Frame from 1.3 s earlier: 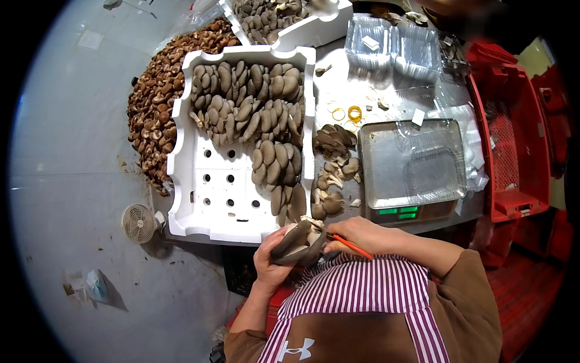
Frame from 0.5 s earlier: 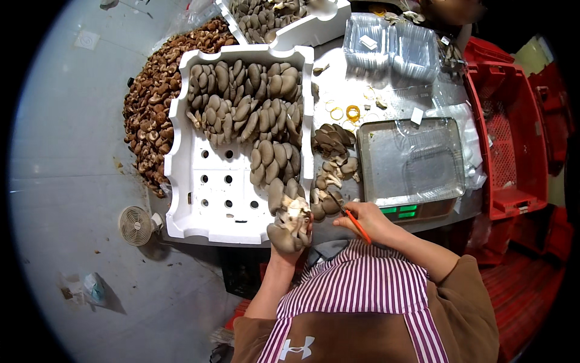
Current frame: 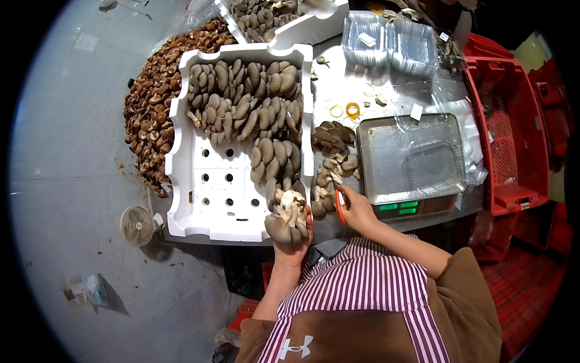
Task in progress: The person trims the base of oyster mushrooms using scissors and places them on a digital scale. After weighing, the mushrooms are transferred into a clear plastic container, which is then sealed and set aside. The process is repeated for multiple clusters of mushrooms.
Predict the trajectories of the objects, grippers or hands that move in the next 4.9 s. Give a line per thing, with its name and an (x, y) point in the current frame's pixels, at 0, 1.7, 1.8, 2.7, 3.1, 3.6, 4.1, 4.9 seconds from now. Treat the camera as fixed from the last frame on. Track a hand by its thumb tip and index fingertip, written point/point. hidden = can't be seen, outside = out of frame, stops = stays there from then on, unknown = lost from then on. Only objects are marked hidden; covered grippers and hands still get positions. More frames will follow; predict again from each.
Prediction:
red and yellow handled scissors: (341, 201) (329, 221) (330, 220) (336, 211) (341, 201) (347, 204) stops
large grey oyster mushroom cluster: (287, 219) (287, 224) (288, 224) (287, 223) (281, 212) (371, 179) (441, 168) (436, 158)
left hand: (275, 213)/(291, 199) (275, 222)/(289, 209) (276, 221)/(291, 209) (275, 223)/(290, 211) (274, 217)/(270, 204) (362, 190)/(353, 162) (430, 182)/(415, 166) (446, 172)/(433, 167)
right hand: (334, 206)/(339, 189) (329, 219)/(325, 202) (331, 218)/(324, 201) (321, 210)/(323, 206) (332, 210)/(344, 197) (470, 168)/(473, 159) (455, 189)/(453, 169) (430, 133)/(426, 135)

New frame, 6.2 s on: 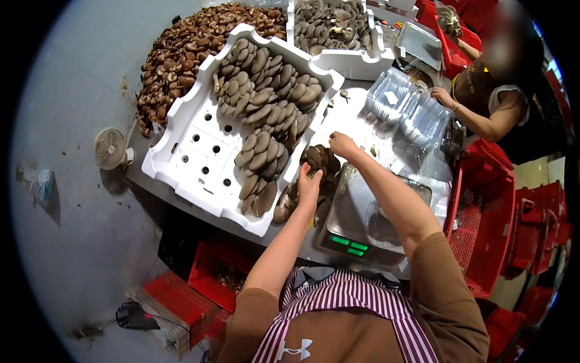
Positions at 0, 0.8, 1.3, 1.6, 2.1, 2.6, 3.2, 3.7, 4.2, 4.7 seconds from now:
brown-grey oyster mushroom cluster: (320, 161) (312, 162) (315, 157) (319, 160) (334, 145) (326, 178) (311, 181) (333, 164) (328, 152) (316, 163)
left hand: (319, 171)/(306, 163) (311, 167)/(306, 159) (315, 162)/(302, 160) (315, 158)/(306, 157) (315, 142)/(333, 138) (304, 170)/(320, 166) (283, 190)/(289, 179) (324, 193)/(320, 167) (307, 167)/(300, 150) (304, 178)/(293, 158)
right hand: (330, 140)/(331, 138) (318, 160)/(315, 155) (325, 148)/(323, 143) (325, 141)/(329, 147) (351, 127)/(343, 127) (365, 190)/(359, 182) (330, 189)/(324, 182) (350, 165)/(331, 167) (324, 181)/(343, 151) (316, 192)/(335, 158)

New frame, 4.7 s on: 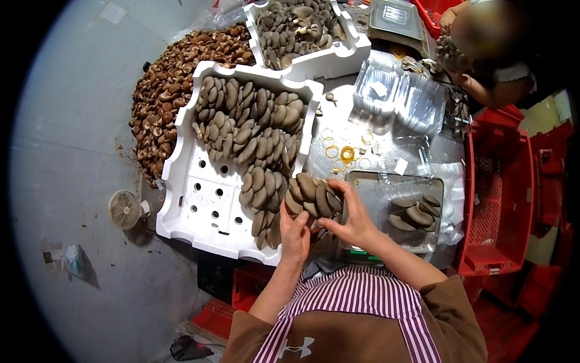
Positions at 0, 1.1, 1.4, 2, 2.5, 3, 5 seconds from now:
brown-grey oyster mushroom cluster: (313, 197) (311, 196) (310, 191) (303, 200) (295, 205) (299, 200) (320, 156)
small dark oyster mushroom clump: hidden hidden hidden (317, 183) (329, 148) (344, 128) (345, 138)
left hand: (305, 211)/(294, 188) (313, 201)/(295, 186) (313, 194)/(297, 181) (296, 199)/(288, 187) (283, 202)/(288, 188) (290, 198)/(288, 186) (302, 246)/(300, 238)
right hand: (321, 220)/(334, 182) (321, 201)/(327, 184) (320, 197)/(324, 179) (325, 188)/(325, 180) (333, 149)/(335, 149) (342, 131)/(351, 116) (325, 258)/(322, 250)

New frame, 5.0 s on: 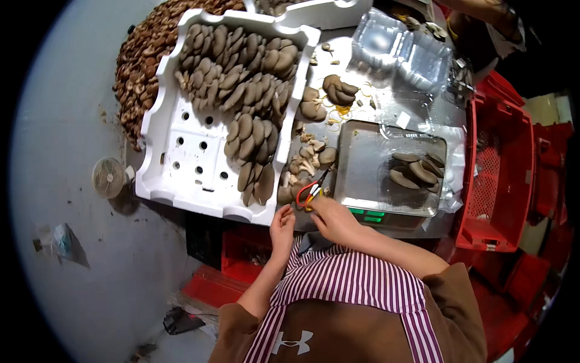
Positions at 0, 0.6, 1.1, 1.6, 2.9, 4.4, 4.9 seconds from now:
small pale oyster mushroom cluster: (288, 191) (288, 191) (296, 201) (283, 232) (308, 238) (323, 252) (324, 254)
left hand: (291, 206)/(289, 197) (284, 206)/(283, 202) (290, 211)/(287, 206) (285, 236)/(286, 230) (300, 250)/(299, 238) (318, 260)/(302, 245) (322, 263)/(318, 251)
right hand: (316, 217)/(313, 208) (294, 179)/(293, 171) (291, 189)/(293, 179) (284, 215)/(285, 207) (313, 220)/(310, 233) (330, 246)/(329, 247) (333, 248)/(330, 247)

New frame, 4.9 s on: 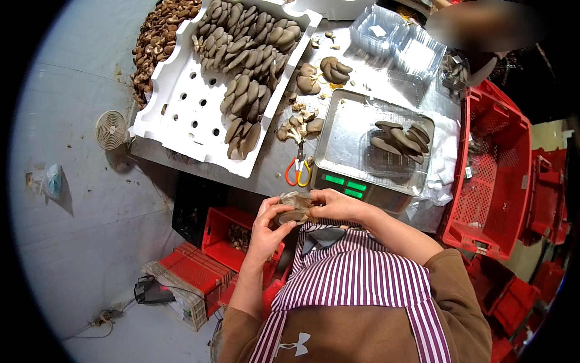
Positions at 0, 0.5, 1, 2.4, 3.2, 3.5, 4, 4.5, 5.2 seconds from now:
red and yellow handled scissors: (298, 168) (298, 168) (298, 168) (291, 175) (291, 203) (289, 200) (293, 201) (292, 182) (296, 174)
small pale oyster mushroom cluster: (295, 207) (284, 210) (268, 213) (263, 192) (266, 197) (263, 193) (264, 196) (265, 191) (386, 169)
single pale oyster mushroom: hidden (284, 192) (285, 131) (306, 101) stops
left hand: (294, 224)/(291, 209) (285, 220)/(283, 210) (261, 212)/(257, 203) (255, 190)/(258, 179) (259, 194)/(262, 183) (257, 191)/(258, 182) (259, 193)/(257, 183) (263, 188)/(261, 179) (382, 173)/(396, 166)
right hand: (308, 212)/(306, 212) (296, 202)/(297, 209) (287, 144)/(285, 152) (287, 180)/(295, 169) (283, 206)/(289, 190) (280, 203)/(287, 189) (283, 203)/(289, 189) (297, 188)/(297, 179) (310, 197)/(305, 185)

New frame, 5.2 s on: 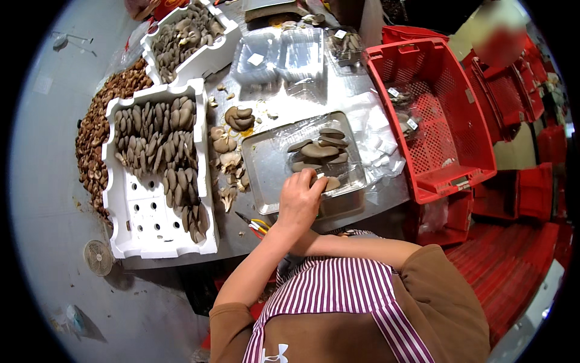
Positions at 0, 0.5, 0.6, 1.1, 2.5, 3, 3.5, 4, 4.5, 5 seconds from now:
small pale oyster mushroom cluster: (323, 181) (321, 177) (320, 170) stops
left hand: (316, 191)/(323, 179) (322, 186)/(323, 173) (307, 191)/(305, 180) (258, 225)/(249, 220) (164, 191)/(170, 190) (173, 171)/(182, 179) (173, 178)/(182, 183) (172, 174)/(179, 184) (166, 173)/(178, 179) (171, 170)/(186, 172)
right hand: (275, 239)/(266, 231) (308, 245)/(303, 238) (319, 245)/(314, 237) (336, 239)/(335, 235) (190, 179)/(191, 175) (192, 169)/(193, 170) (194, 162)/(193, 166) (193, 162)/(192, 165) (195, 173)/(194, 173) (195, 185)/(197, 182)

